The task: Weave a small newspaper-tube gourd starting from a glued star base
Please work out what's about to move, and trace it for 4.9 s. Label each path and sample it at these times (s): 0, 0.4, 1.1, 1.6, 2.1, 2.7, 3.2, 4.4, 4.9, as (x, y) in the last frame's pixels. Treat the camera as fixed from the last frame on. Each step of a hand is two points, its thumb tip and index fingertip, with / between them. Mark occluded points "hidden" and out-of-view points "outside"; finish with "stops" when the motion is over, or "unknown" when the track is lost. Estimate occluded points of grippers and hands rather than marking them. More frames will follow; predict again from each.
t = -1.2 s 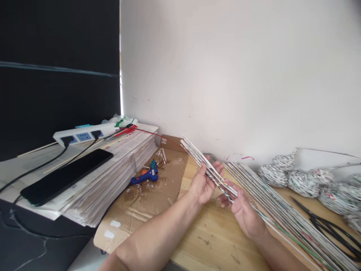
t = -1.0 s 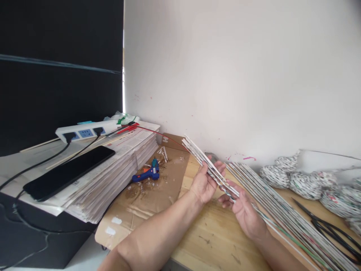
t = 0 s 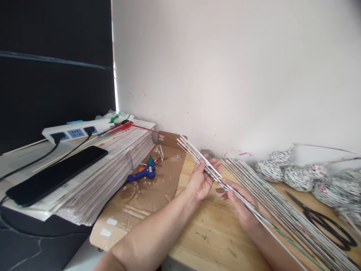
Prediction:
bundle of newspaper tubes: (218, 177) (218, 176) (219, 175) (219, 175) (219, 176) (215, 174) (225, 185) (227, 189) (229, 189)
left hand: (202, 159)/(206, 156) (203, 159)/(207, 155) (206, 159)/(209, 156) (206, 159)/(208, 154) (206, 159)/(208, 154) (202, 158)/(204, 157) (216, 165)/(218, 166) (221, 168)/(224, 168) (224, 171)/(226, 172)
right hand: (229, 191)/(224, 180) (232, 191)/(226, 182) (232, 190)/(226, 179) (229, 192)/(229, 182) (228, 192)/(228, 182) (217, 200)/(212, 206) (202, 152)/(202, 139) (196, 142)/(192, 139) (198, 144)/(197, 139)

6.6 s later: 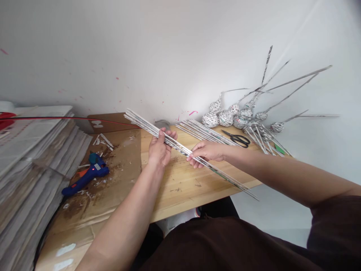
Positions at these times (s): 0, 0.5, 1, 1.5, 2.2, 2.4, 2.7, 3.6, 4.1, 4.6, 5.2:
bundle of newspaper tubes: (176, 145) (176, 145) (176, 144) (176, 144) (175, 144) (176, 144) (175, 143) (180, 145) (196, 140) (175, 123) (172, 126)
left hand: (161, 130)/(164, 130) (161, 131)/(164, 130) (162, 129)/(164, 130) (162, 129)/(164, 130) (163, 127)/(164, 129) (163, 127)/(164, 128) (164, 125)/(165, 127) (179, 134)/(182, 132) (196, 146)/(200, 147) (177, 133)/(183, 131) (181, 135)/(181, 136)
right hand: (188, 158)/(188, 161) (188, 158)/(188, 161) (188, 159)/(187, 161) (190, 156)/(187, 161) (188, 157)/(187, 163) (189, 156)/(187, 163) (189, 158)/(188, 165) (193, 160)/(189, 169) (193, 151)/(189, 163) (184, 143)/(178, 152) (176, 153)/(177, 150)

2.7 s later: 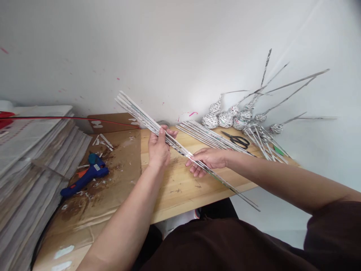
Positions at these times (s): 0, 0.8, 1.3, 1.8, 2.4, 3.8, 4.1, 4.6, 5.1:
bundle of newspaper tubes: (175, 144) (180, 146) (196, 141) (175, 125) (172, 127) (166, 132) (163, 131) (164, 133) (169, 133)
left hand: (164, 126)/(166, 128) (180, 136)/(183, 133) (196, 147)/(200, 148) (178, 134)/(183, 132) (181, 136)/(181, 137) (178, 132)/(174, 134) (176, 131)/(173, 133) (174, 131)/(173, 134) (178, 132)/(179, 137)
right hand: (189, 159)/(188, 166) (193, 161)/(189, 170) (193, 152)/(189, 164) (185, 144)/(178, 153) (176, 154)/(177, 151) (181, 150)/(184, 155) (183, 147)/(180, 151) (185, 143)/(183, 148) (185, 142)/(185, 153)

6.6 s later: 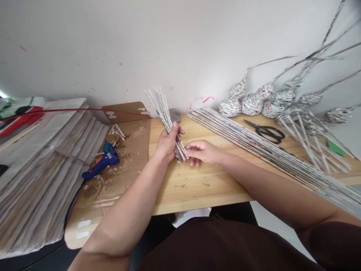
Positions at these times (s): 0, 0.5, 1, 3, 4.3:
bundle of newspaper tubes: (170, 128) (166, 123) (168, 124) (15, 257) hidden
blue hot glue gun: (105, 161) (105, 161) (105, 161) (94, 167) (195, 179)
left hand: (177, 120)/(180, 129) (176, 118)/(176, 127) (179, 121)/(179, 124) outside/(64, 269) unknown
right hand: (182, 154)/(184, 157) (183, 156)/(188, 155) (184, 153)/(192, 153) (76, 171)/(87, 171) (199, 225)/(194, 202)

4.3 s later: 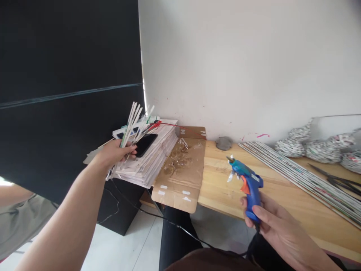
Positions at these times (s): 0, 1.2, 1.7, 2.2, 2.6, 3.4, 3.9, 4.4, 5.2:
bundle of newspaper tubes: hidden (221, 142) (227, 141) (231, 139) (235, 138) (226, 145) (208, 137) (214, 146) (215, 144)
blue hot glue gun: (248, 182) (259, 180) (253, 179) (250, 181) (250, 181) (249, 179) (249, 179) (252, 179) (271, 168)
right hand: (251, 204)/(246, 196) (251, 190)/(256, 197) (248, 188)/(250, 190) (247, 189)/(251, 190) (247, 189)/(252, 190) (247, 186)/(253, 188) (248, 186)/(255, 192) (249, 186)/(257, 193) (255, 171)/(253, 170)

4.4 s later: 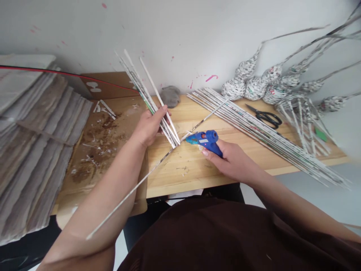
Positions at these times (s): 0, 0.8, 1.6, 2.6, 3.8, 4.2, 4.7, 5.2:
bundle of newspaper tubes: (152, 105) (152, 102) (165, 102) (164, 96) (169, 85) (169, 86) (161, 95) (163, 99)
blue hot glue gun: (207, 142) (231, 125) (211, 128) outside (221, 142) (218, 139) (214, 137) (209, 136)
white newspaper tube: (178, 142) (180, 149) (186, 152) (193, 138) (187, 140) (186, 141) stops
left hand: (169, 104)/(168, 115) (173, 105)/(176, 117) (185, 119)/(180, 123) (183, 118)/(175, 118) (178, 119)/(173, 118) (176, 120)/(173, 118) (171, 121)/(166, 121) (169, 124)/(160, 130)
right hand: (205, 151)/(213, 156) (213, 135)/(210, 132) (192, 141)/(188, 135) outside (203, 148)/(196, 151) (200, 147)/(194, 149) (196, 146)/(192, 147) (193, 145)/(190, 146)

